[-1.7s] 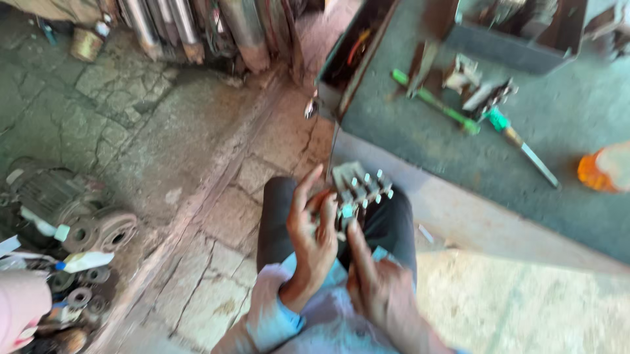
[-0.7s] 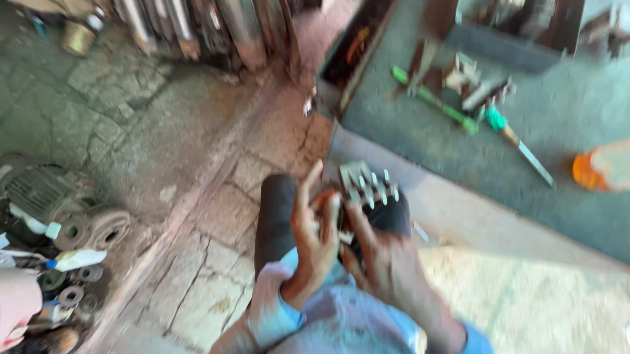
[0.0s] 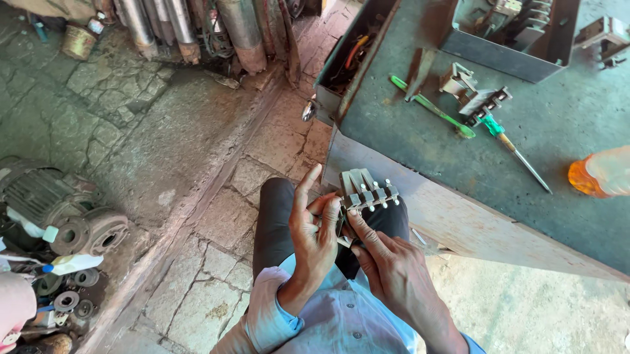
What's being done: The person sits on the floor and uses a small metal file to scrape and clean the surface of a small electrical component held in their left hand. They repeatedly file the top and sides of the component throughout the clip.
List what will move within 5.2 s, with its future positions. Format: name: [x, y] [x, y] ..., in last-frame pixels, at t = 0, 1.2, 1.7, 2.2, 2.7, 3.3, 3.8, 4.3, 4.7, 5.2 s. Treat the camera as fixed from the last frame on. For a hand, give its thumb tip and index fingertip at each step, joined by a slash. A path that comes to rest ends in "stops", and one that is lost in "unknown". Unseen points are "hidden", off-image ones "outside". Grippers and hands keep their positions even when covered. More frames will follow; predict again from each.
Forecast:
small grey electrical contact block with metal prongs: [364, 197] [362, 198] [369, 198] [364, 197] [371, 200] [364, 196] [381, 208] [383, 203] [380, 206] [376, 203]
small flat dark metal file: [352, 228] [393, 249] [356, 230] [353, 226] [357, 229] [427, 213] [420, 181] [424, 172] [434, 178] [375, 231]
left hand: [337, 200]/[319, 167] [333, 194]/[314, 163] [339, 198]/[321, 168] [337, 196]/[321, 167] [339, 203]/[328, 174] [347, 198]/[354, 197] [359, 209]/[364, 200] [363, 213]/[363, 207] [360, 210]/[362, 208] [351, 210]/[355, 210]
right hand: [357, 252]/[356, 213] [398, 264]/[400, 232] [354, 250]/[360, 214] [349, 253]/[363, 209] [352, 258]/[363, 217] [442, 216]/[428, 191] [429, 187]/[422, 159] [433, 178]/[428, 154] [446, 184]/[440, 160] [386, 239]/[384, 221]

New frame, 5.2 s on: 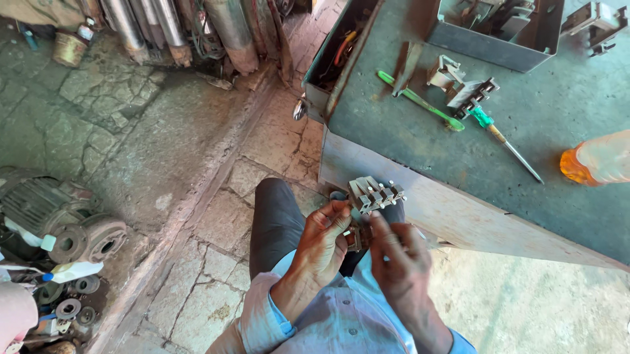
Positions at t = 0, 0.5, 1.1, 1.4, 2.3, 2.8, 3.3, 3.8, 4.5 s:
small grey electrical contact block with metal prongs: [370, 204] [369, 206] [368, 212] [368, 208] [348, 245] [369, 252] [384, 232] stops
small flat dark metal file: [369, 232] [359, 226] [352, 223] [350, 217] [344, 270] [356, 278] [372, 258] [372, 256] [375, 251]
left hand: [345, 211]/[349, 212] [345, 213]/[352, 213] [342, 218]/[347, 219] [343, 220]/[348, 221] [328, 254]/[335, 252] [345, 255]/[350, 252] [359, 238]/[363, 242] [360, 230]/[363, 230] [361, 233]/[367, 230]
right hand: [381, 239]/[377, 221] [361, 239]/[363, 214] [359, 247]/[358, 220] [357, 252]/[358, 221] [338, 303]/[346, 262] [347, 300]/[361, 252] [356, 288]/[376, 243] [378, 270]/[378, 232] [380, 267]/[381, 234]

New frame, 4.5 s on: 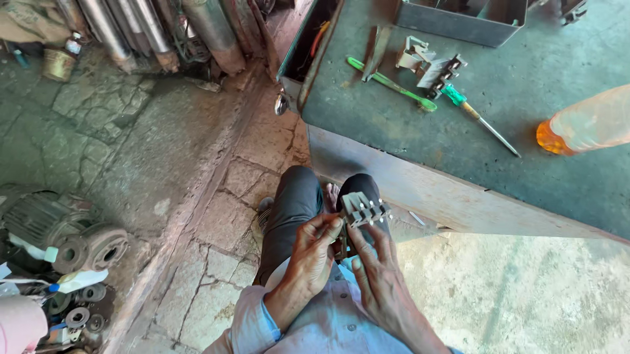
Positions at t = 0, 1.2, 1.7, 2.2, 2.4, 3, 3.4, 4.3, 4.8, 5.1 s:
small grey electrical contact block with metal prongs: [361, 215] [358, 208] [350, 203] [349, 202] [351, 200] [345, 200] [348, 203] [337, 202] [332, 203] [331, 207]
small flat dark metal file: [348, 239] [346, 228] [338, 220] [335, 222] [338, 217] [333, 227] [334, 221] [328, 231] [320, 223] [318, 228]
left hand: [336, 222]/[342, 219] [336, 212]/[341, 211] [328, 213]/[334, 214] [326, 207]/[332, 208] [327, 209]/[332, 211] [323, 209]/[328, 209] [323, 213]/[328, 214] [316, 207]/[322, 206] [313, 215]/[317, 216] [311, 219]/[316, 221]
right hand: [353, 254]/[352, 221] [352, 239]/[350, 207] [343, 245]/[338, 220] [340, 233]/[339, 202] [340, 238]/[338, 214] [340, 241]/[337, 207] [336, 240]/[334, 212] [333, 236]/[330, 202] [324, 243]/[323, 215] [321, 244]/[320, 216]

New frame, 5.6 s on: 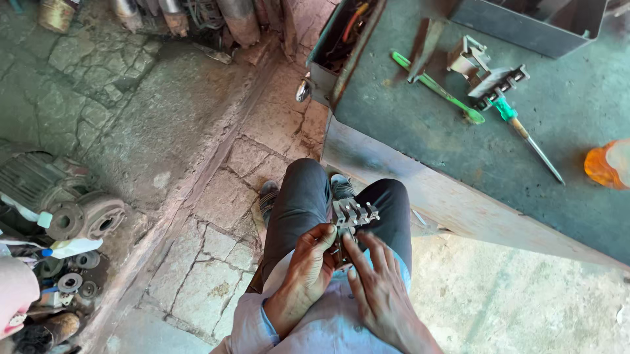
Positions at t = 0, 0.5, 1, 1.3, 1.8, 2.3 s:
small flat dark metal file: [345, 250] [345, 238] [344, 248] [345, 253] [372, 248] [348, 242]
right hand: [351, 260]/[348, 222] [349, 263]/[348, 237] [346, 256]/[341, 219] [354, 266]/[349, 233] [388, 274]/[374, 241] [349, 263]/[350, 230]

